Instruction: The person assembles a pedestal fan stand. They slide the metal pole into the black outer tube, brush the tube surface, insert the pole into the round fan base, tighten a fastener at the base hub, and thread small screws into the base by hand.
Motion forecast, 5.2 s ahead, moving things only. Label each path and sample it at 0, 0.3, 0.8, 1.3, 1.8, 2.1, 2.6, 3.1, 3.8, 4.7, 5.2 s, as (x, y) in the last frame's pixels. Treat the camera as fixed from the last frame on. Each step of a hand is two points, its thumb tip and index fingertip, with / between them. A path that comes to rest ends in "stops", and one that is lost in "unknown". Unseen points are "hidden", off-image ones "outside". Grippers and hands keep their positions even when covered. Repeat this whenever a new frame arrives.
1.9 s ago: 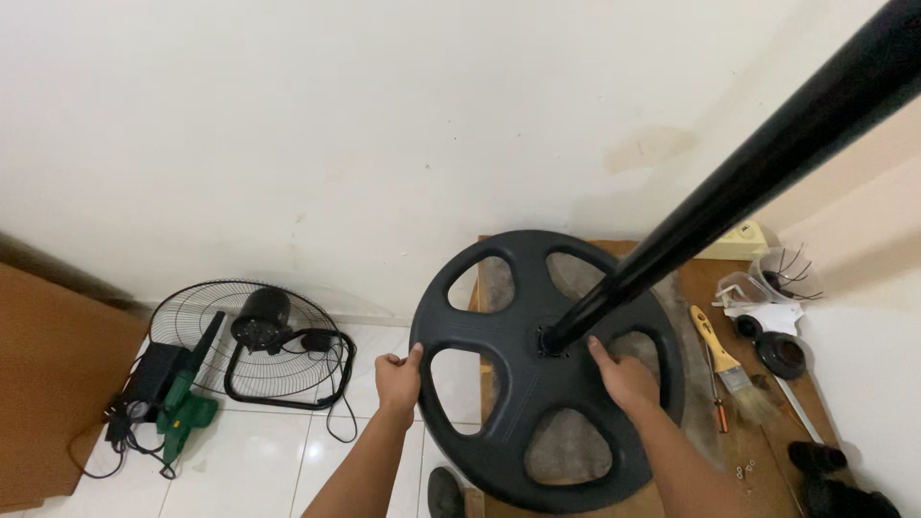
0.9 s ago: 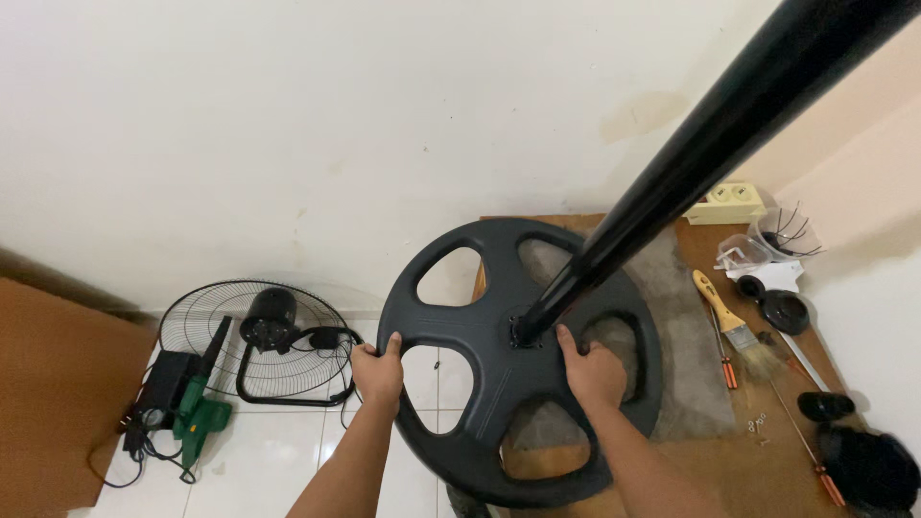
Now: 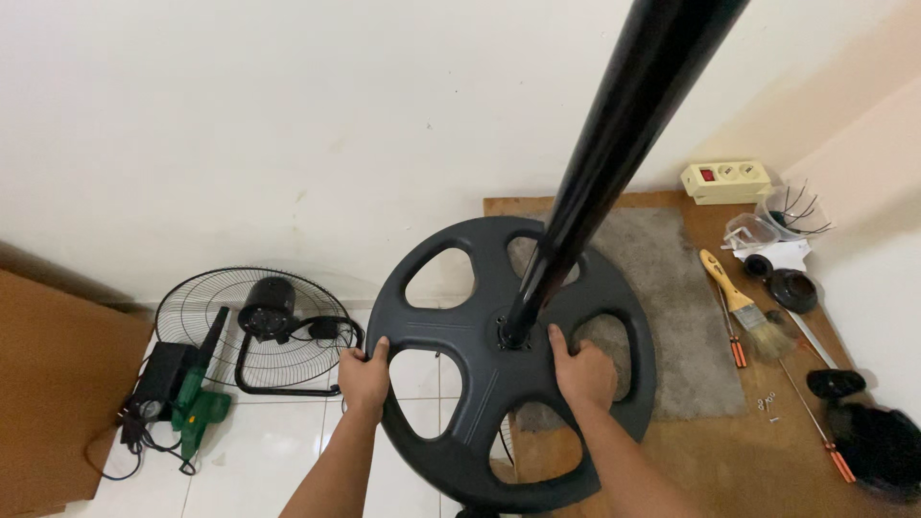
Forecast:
black tube with metal inner pole: (604, 165) (611, 167) (619, 158) (586, 155) (586, 153) (560, 124) (565, 123) (665, 140) (683, 167) (662, 148) (649, 144)
left hand: (386, 333)/(365, 352) (443, 330)/(396, 329) (556, 320)/(521, 298) (549, 312)/(513, 292) (538, 311)/(504, 293) (534, 307)/(495, 293) (457, 313)/(452, 325) (480, 328)/(465, 339) (476, 322)/(500, 338) (433, 332)/(461, 351) (491, 334)/(478, 321)
right hand: (552, 328)/(572, 359) (552, 328)/(571, 366) (548, 330)/(568, 363) (546, 320)/(570, 351) (536, 323)/(557, 353) (513, 331)/(541, 300) (494, 313)/(514, 294) (505, 321)/(529, 315) (507, 325)/(534, 318) (508, 321)/(531, 312) (510, 316)/(531, 306)

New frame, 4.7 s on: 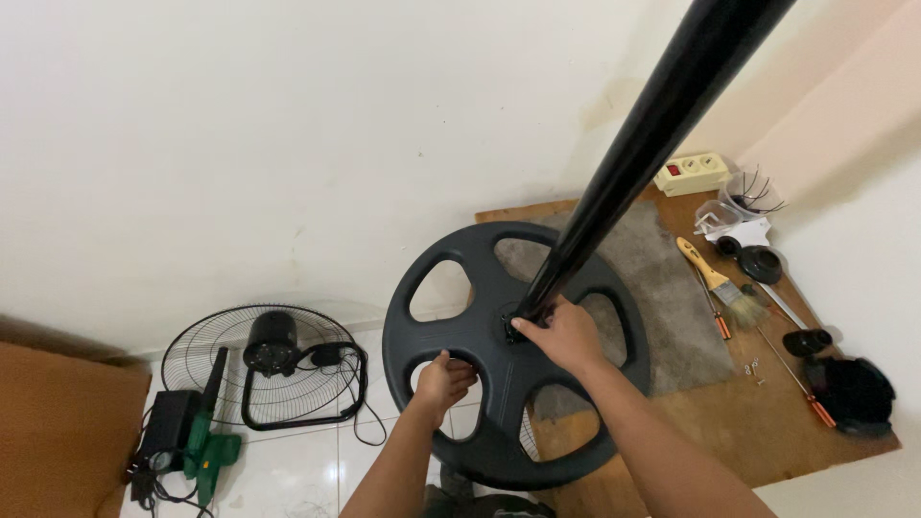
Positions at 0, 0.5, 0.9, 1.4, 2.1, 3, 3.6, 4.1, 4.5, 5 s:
round black fan base: (515, 350) (517, 351) (519, 352) (518, 351) (522, 353) (534, 355) (548, 377) (557, 388) stops
black tube with metal inner pole: (633, 155) (622, 153) (569, 152) (579, 153) (636, 158) (701, 121) (635, 133) (614, 164) (632, 151) (790, 159)
left hand: (446, 343)/(474, 358) (503, 339)/(490, 328) (501, 370)/(502, 345) (464, 347)/(445, 335) (408, 345)/(388, 350) (401, 339)/(389, 364) (419, 398)/(412, 416) (443, 431)/(436, 450) (487, 407)/(469, 407) (559, 397)/(539, 373)
right hand: (516, 324)/(534, 313) (518, 320)/(535, 308) (512, 324)/(527, 309) (512, 320)/(531, 307) (526, 321)/(547, 315) (538, 328)/(549, 313) (543, 359)/(554, 344) (549, 375)/(561, 354) (555, 363)/(563, 343) (660, 363)/(671, 350)

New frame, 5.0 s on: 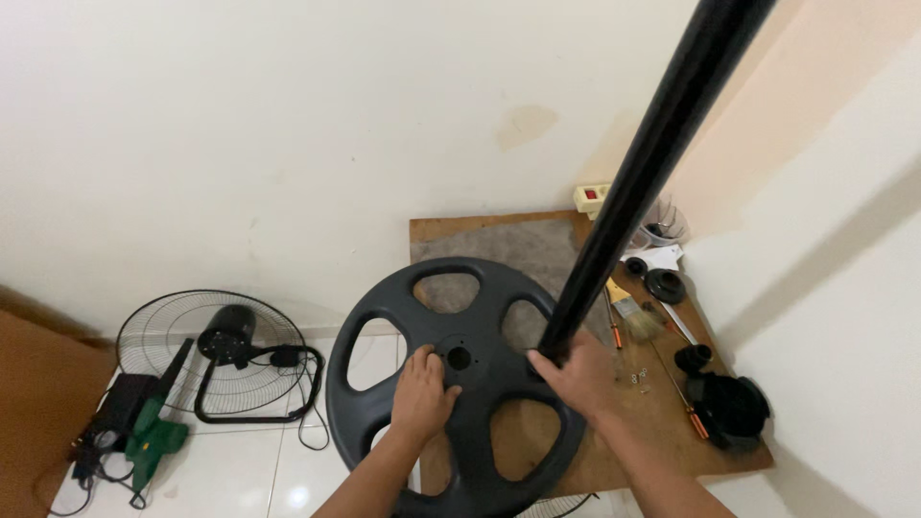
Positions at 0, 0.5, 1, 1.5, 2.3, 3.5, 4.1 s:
round black fan base: (459, 380) (457, 379) (457, 380) (455, 381) (440, 399) (460, 423) (436, 397)
black tube with metal inner pole: (642, 180) (632, 237) (611, 264) (639, 285) (680, 257) (567, 242) (574, 240)
left hand: (456, 390)/(439, 364) (456, 389)/(438, 368) (458, 400)/(444, 372) (493, 422)/(465, 367) (478, 418)/(456, 380) (535, 433)/(480, 456) (365, 487)/outside
right hand: (533, 355)/(549, 347) (606, 444)/(631, 458) (611, 469)/(635, 478) (618, 506)/(634, 503) (630, 495)/(655, 504) (516, 361)/(512, 363) (547, 254)/(549, 253)

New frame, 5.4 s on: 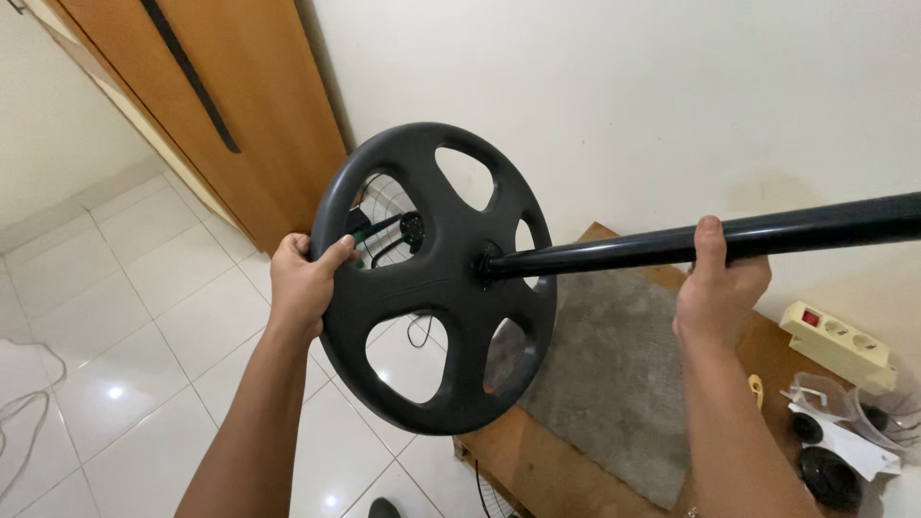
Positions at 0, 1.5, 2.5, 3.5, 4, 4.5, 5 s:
round black fan base: (446, 273) (323, 307) (254, 496) outside outside (383, 504) (421, 500)
black tube with metal inner pole: (719, 240) (634, 274) (514, 389) (474, 379) (487, 359) (536, 323) (556, 320)
left hand: (348, 238)/(326, 240) (296, 215)/(283, 224) (190, 441)/(162, 460) outside (184, 492)/outside (321, 406)/(298, 445) (383, 443)/(360, 479)
right hand: (710, 221)/(708, 243) (589, 255)/(584, 294) (474, 374)/(477, 409) (432, 371)/(437, 397) (449, 342)/(454, 373) (505, 303)/(517, 334) (525, 309)/(535, 337)

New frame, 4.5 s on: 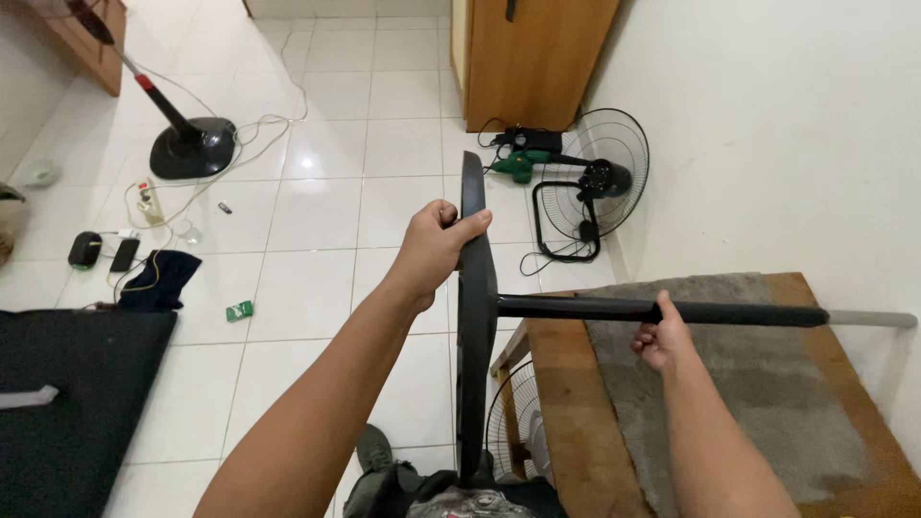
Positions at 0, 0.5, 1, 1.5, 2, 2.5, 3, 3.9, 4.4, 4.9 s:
round black fan base: (476, 312) (501, 334) (517, 348) (521, 348) (514, 361) (505, 358) (505, 355) (530, 363) stops
black tube with metal inner pole: (679, 312) (694, 329) (700, 343) (701, 345) (701, 338) (700, 341) (716, 343) (718, 350) stops
left hand: (487, 213)/(453, 227) (504, 276)/(472, 286) (512, 319)/(482, 328) (528, 322)/(494, 331) (546, 324)/(520, 334) (559, 321)/(534, 324) (558, 340)/(524, 321) (528, 296)/(551, 272) (542, 310)/(559, 285) (523, 289)/(542, 250)
right hand: (664, 275)/(652, 308) (676, 296)/(665, 325) (686, 310)/(676, 340) (685, 347)/(677, 361) (647, 407)/(650, 414) (529, 425)/(592, 429) (573, 448)/(582, 471) (577, 497)/outside outside outside

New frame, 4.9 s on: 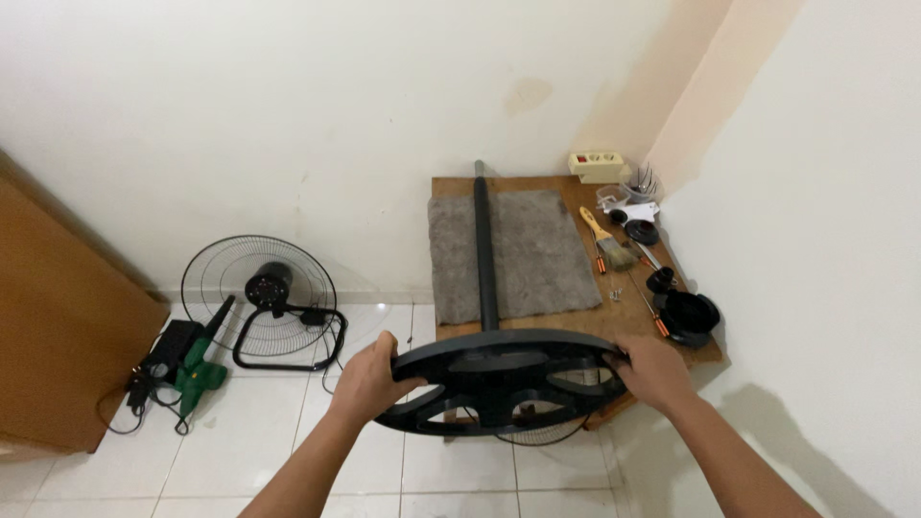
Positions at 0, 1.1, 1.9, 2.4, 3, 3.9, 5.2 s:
round black fan base: (497, 381) (496, 380) (499, 386) (502, 386) (502, 386) (502, 386) (482, 423)
left hand: (423, 380)/(391, 353) (419, 372)/(385, 355) (412, 385)/(378, 367) (403, 345)/(387, 337) (535, 246)/(545, 259) (619, 275)/(613, 253) (454, 405)/(455, 400)
right hand: (606, 356)/(616, 353) (595, 378)/(614, 356) (592, 389)/(618, 369) (616, 364)/(628, 340) (634, 286)/(611, 283) (620, 263)/(602, 266) (469, 361)/(466, 368)

